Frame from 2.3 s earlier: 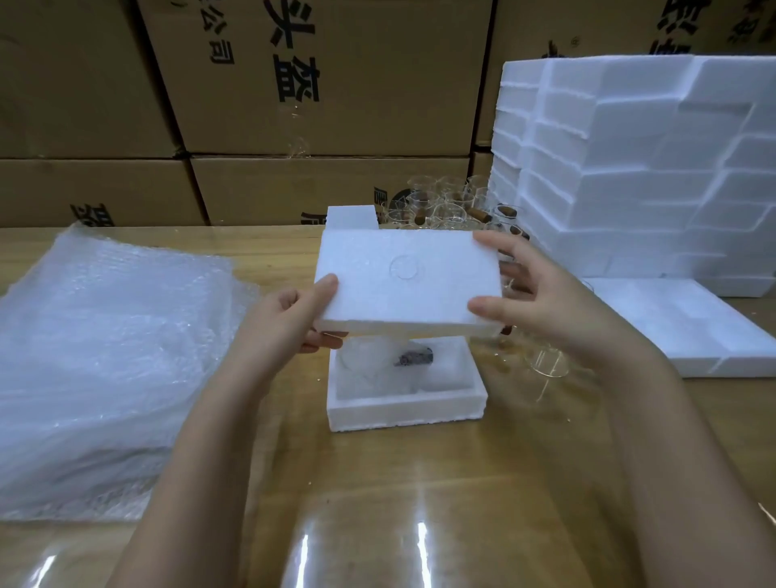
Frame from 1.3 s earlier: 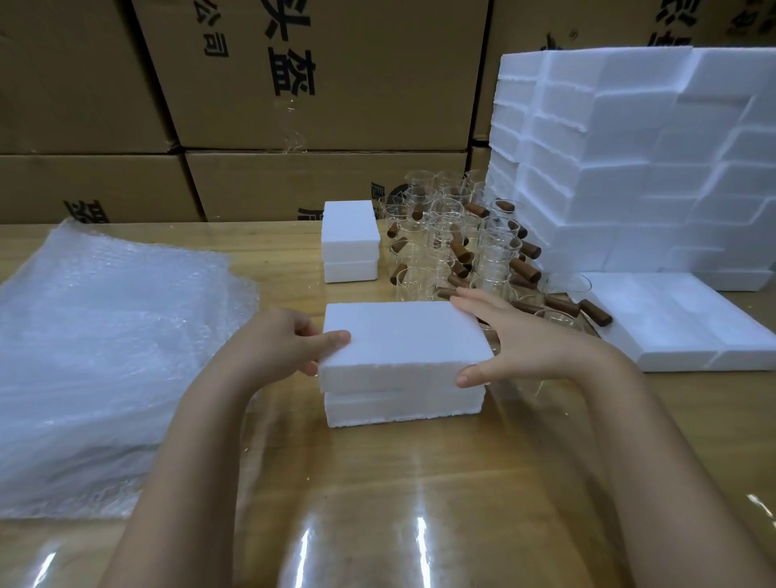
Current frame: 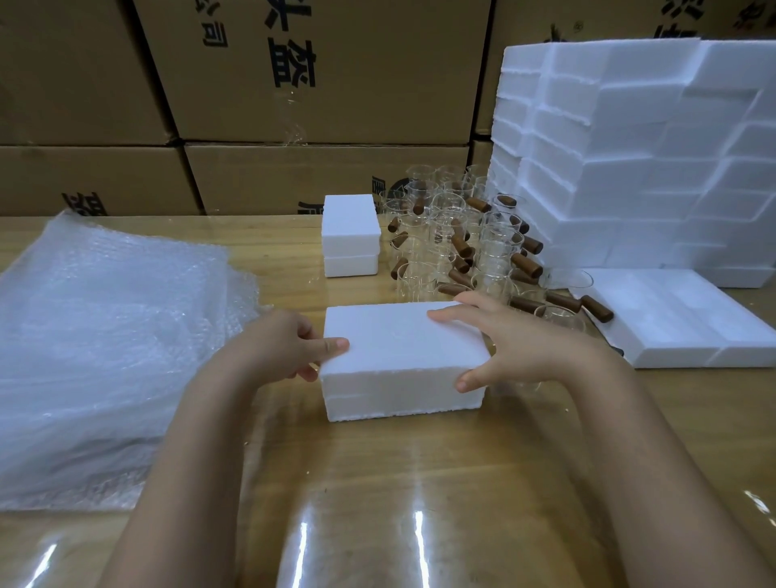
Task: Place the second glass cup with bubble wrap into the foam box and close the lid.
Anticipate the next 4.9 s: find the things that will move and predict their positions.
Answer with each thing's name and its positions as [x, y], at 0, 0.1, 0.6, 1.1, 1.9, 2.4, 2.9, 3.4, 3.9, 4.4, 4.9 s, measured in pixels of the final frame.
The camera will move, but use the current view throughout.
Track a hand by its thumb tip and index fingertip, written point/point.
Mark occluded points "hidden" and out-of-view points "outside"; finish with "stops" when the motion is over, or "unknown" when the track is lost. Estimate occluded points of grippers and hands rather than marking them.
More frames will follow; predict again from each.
white foam lid: [405, 342] [405, 342] [405, 342] [408, 341] [409, 327] [425, 325] [314, 251] [348, 285] [355, 290] [349, 290] [353, 271]
white foam box base: [405, 402] [405, 402] [405, 402] [406, 401] [408, 266] [408, 261] [318, 331] [350, 355] [356, 362] [352, 358] [361, 334]
left hand: [346, 337]/[316, 360] [347, 337]/[315, 361] [349, 338]/[339, 351] [353, 339]/[351, 356] [341, 365]/[342, 253] [363, 351]/[345, 267] [300, 283]/[294, 285] [336, 297]/[314, 322] [364, 338]/[350, 297] [336, 350]/[339, 307] [337, 323]/[344, 286]
right hand: [456, 386]/[427, 311] [455, 384]/[427, 311] [440, 328]/[426, 302] [446, 327]/[453, 347] [457, 350]/[458, 258] [477, 322]/[472, 237] [439, 282]/[452, 234] [374, 363]/[365, 304] [372, 357]/[367, 307] [377, 355]/[382, 296] [387, 348]/[399, 299]

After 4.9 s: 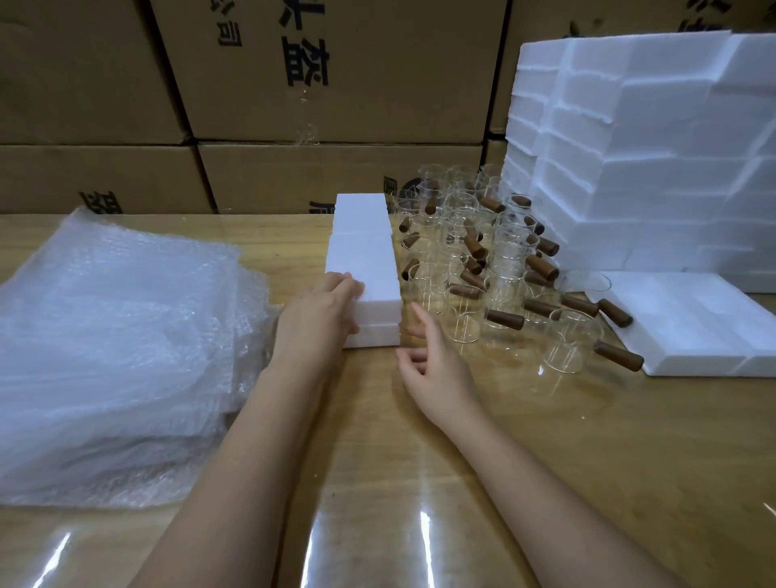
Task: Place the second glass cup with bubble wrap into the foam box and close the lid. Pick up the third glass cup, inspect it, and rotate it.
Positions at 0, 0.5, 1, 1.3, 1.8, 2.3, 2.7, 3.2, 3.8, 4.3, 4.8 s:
white foam box base: [371, 336] [373, 320] stops
glass cup with wooden handle: [513, 256] [513, 256] [513, 256] [513, 256] [513, 256] [513, 256] [513, 256] [511, 256] [517, 270] [421, 304] [411, 320]
left hand: [346, 324]/[354, 287] [356, 307]/[357, 275] [356, 303]/[361, 266] [358, 323]/[364, 275] [400, 367]/[418, 357] [401, 347]/[400, 358] [387, 337]/[394, 353] [384, 338]/[396, 353] [382, 337]/[395, 351] [381, 329]/[384, 318] [402, 344]/[392, 326]
right hand: [397, 350]/[410, 300] [398, 350]/[408, 304] [399, 349]/[406, 308] [402, 347]/[408, 308] [415, 364]/[394, 357] [513, 290]/[502, 286] [539, 278]/[552, 267] [547, 271]/[551, 275] [565, 271]/[553, 272] [463, 298]/[450, 293] [454, 317]/[451, 316]

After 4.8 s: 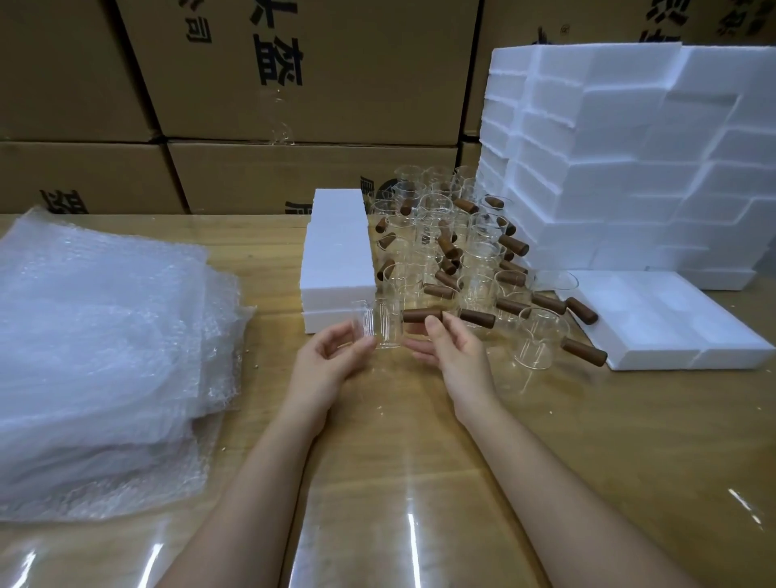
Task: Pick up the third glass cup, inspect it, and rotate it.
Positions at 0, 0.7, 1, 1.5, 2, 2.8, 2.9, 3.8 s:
glass cup with wooden handle: [382, 320] [379, 324] [386, 327] [377, 330] [381, 328] [379, 318] [383, 318] [388, 336]
left hand: [375, 344]/[366, 326] [371, 346]/[360, 326] [381, 349]/[366, 335] [390, 354]/[364, 311] [363, 332]/[376, 323] [359, 329]/[374, 324] [362, 332]/[375, 327] [362, 324]/[384, 329]
right hand: [427, 317]/[424, 315] [392, 337]/[391, 325] [390, 339]/[386, 341] [375, 359]/[391, 308] [377, 350]/[396, 302] [402, 333]/[393, 311] [405, 332]/[402, 305] [377, 354]/[397, 300]

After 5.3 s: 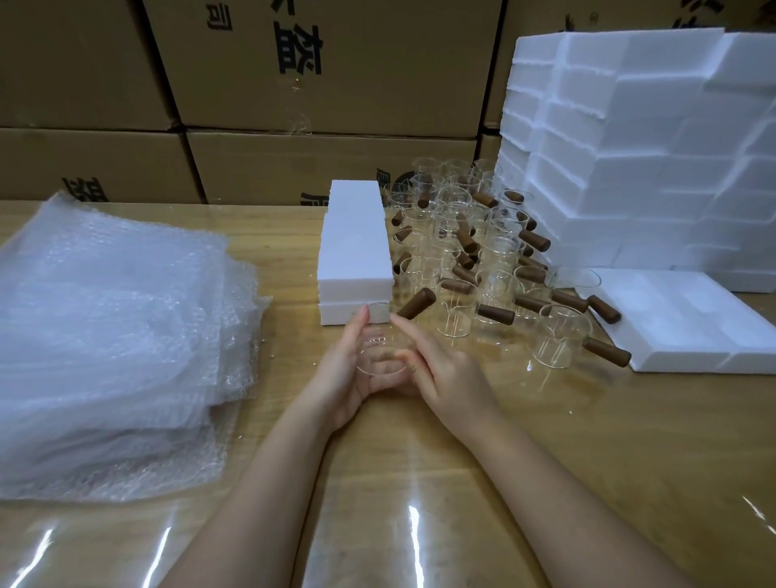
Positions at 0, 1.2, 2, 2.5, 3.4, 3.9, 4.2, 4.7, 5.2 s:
glass cup with wooden handle: [383, 344] [377, 330] [387, 329] [389, 330] [408, 344] [403, 340] [388, 348] [404, 343] [412, 348]
left hand: [369, 307]/[397, 329] [391, 349]/[367, 303] [408, 356]/[393, 313] [408, 354]/[388, 309] [428, 379]/[416, 324] [424, 361]/[404, 314] [400, 326]/[385, 322] [422, 344]/[396, 321] [435, 367]/[411, 325]
right hand: [402, 351]/[394, 310] [389, 358]/[381, 326] [398, 339]/[402, 303] [403, 340]/[395, 345] [442, 326]/[432, 315] [450, 318]/[430, 329] [418, 336]/[424, 335] [453, 312]/[445, 339] [454, 321]/[452, 349]

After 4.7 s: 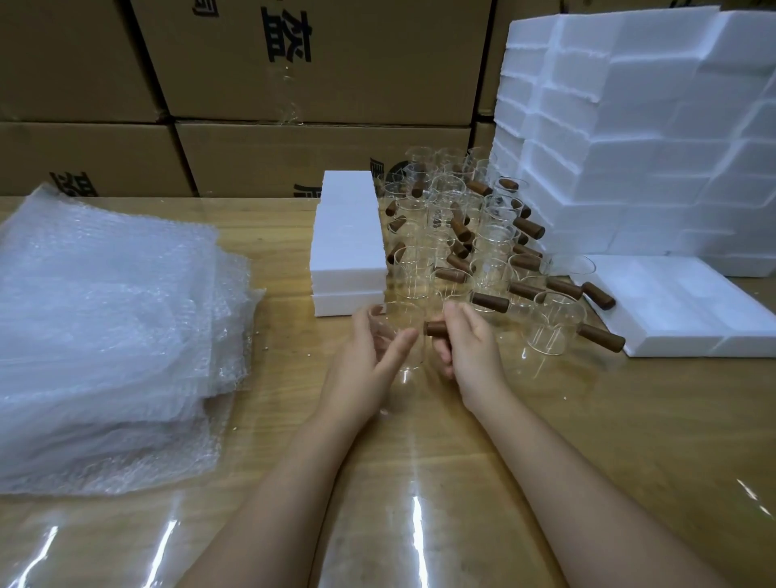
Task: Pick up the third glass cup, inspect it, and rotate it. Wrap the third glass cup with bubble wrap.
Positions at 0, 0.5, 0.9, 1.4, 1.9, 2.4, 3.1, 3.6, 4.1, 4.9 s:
glass cup with wooden handle: [399, 332] [408, 338] [408, 344] stops
bubble wrap bag: hidden hidden hidden [111, 314] [103, 289] [315, 207] [411, 282] [407, 314] [499, 207] [406, 263]
left hand: [416, 333]/[390, 310] [429, 355]/[405, 314] [430, 361]/[404, 316] [330, 295]/[324, 293] [164, 303]/[174, 316] [324, 237]/[337, 236] [333, 252]/[345, 258] [286, 246]/[305, 272] [381, 259]/[387, 266] [393, 295]/[392, 306]
right hand: [447, 301]/[439, 327] [448, 310]/[447, 337] [444, 313]/[438, 336] [447, 305]/[435, 327] [441, 310]/[436, 334] [442, 310]/[439, 326] [467, 257]/[462, 253] [454, 270]/[449, 290] [518, 208]/[542, 225] [434, 260]/[426, 257]

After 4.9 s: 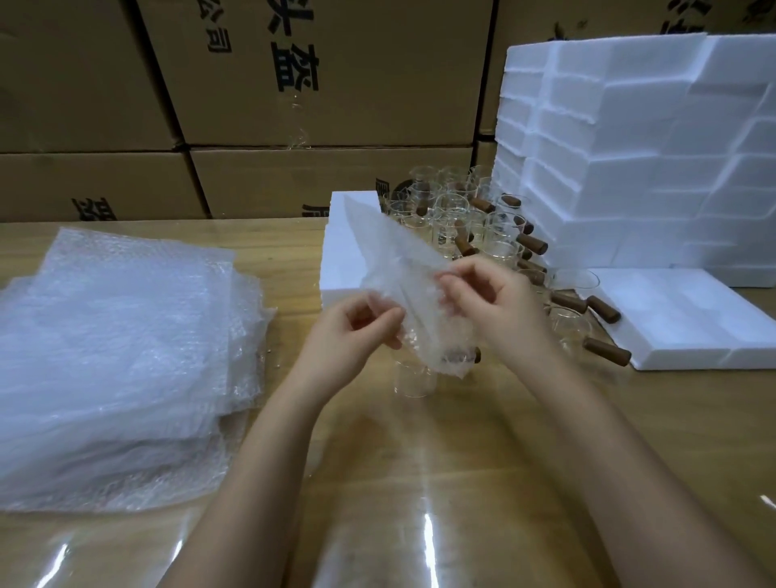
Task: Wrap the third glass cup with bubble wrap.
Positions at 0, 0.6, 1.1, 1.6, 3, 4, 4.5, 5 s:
glass cup with wooden handle: [415, 371] [415, 371] [415, 371] [415, 371] [547, 245] [381, 381] [419, 321] [453, 266]
bubble wrap bag: [412, 285] [441, 254] [475, 310] [412, 300] [366, 334] [372, 394] [337, 312] [435, 241]
left hand: [400, 313]/[400, 324] [384, 262]/[380, 267] [436, 302]/[440, 296] [353, 265]/[356, 259] [301, 243]/[301, 250] [385, 285]/[389, 290] [470, 328]/[475, 318] [462, 343]/[415, 316]
right hand: [439, 280]/[432, 277] [422, 296]/[412, 284] unknown

